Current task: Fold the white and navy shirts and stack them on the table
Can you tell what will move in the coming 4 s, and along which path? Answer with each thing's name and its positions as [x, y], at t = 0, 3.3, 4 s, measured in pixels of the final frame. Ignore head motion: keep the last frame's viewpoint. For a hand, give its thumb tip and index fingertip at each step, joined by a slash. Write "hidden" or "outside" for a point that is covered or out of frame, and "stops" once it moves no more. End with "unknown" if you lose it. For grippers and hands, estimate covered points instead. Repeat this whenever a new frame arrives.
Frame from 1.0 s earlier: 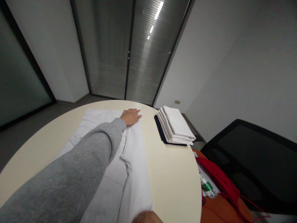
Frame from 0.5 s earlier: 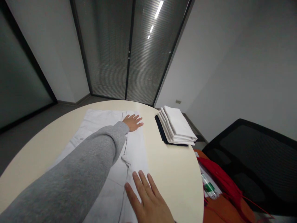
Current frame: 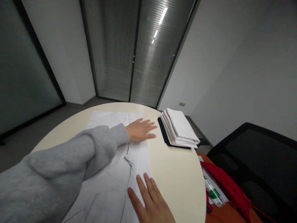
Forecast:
left hand: [151, 138]/[156, 129] [141, 126]/[140, 121] [139, 126]/[141, 120]
right hand: [129, 214]/[128, 190] [139, 188]/[135, 172] [118, 183]/[121, 160]

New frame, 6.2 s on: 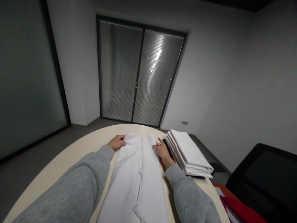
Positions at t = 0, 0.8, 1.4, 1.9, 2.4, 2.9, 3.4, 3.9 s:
white button-up shirt: [137, 177] [137, 175] [138, 176] [138, 177] [139, 182] [136, 200] [136, 214] [139, 200]
right hand: [153, 144]/[156, 139] [151, 144]/[154, 146] [151, 143]/[152, 145] [153, 144]/[153, 145] [153, 142]/[155, 147] [157, 165]/[159, 164] [164, 189]/[160, 185] [166, 177]/[162, 173]

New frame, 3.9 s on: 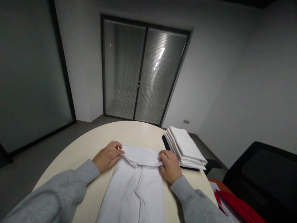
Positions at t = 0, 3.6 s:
white button-up shirt: [138, 183] [130, 190]
left hand: [121, 158]/[124, 158] outside/[156, 217]
right hand: [163, 168]/[159, 163] [137, 164]/[133, 152]

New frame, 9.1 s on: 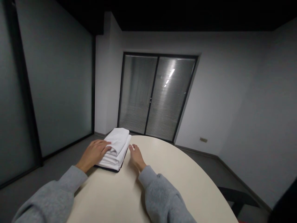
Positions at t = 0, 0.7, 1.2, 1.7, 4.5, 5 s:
white button-up shirt: [117, 140] [169, 183] [168, 196] [168, 188] [154, 189] [156, 195]
left hand: [111, 147]/[112, 144] [152, 151]/[153, 154] [153, 186]/[161, 187] [171, 174]/[174, 168] outside [144, 199]/[154, 196]
right hand: [129, 144]/[129, 143] [166, 167]/[165, 157] [184, 176]/[179, 178] [192, 176]/[188, 172] outside/[148, 215] [158, 177]/[158, 175]

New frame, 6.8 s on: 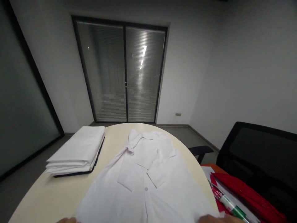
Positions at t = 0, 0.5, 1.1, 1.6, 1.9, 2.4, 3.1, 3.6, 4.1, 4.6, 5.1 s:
white button-up shirt: [143, 175] [144, 172] [144, 172] [144, 172] [144, 172] [141, 165] [141, 168] [141, 169] [140, 171] [142, 168] [143, 167]

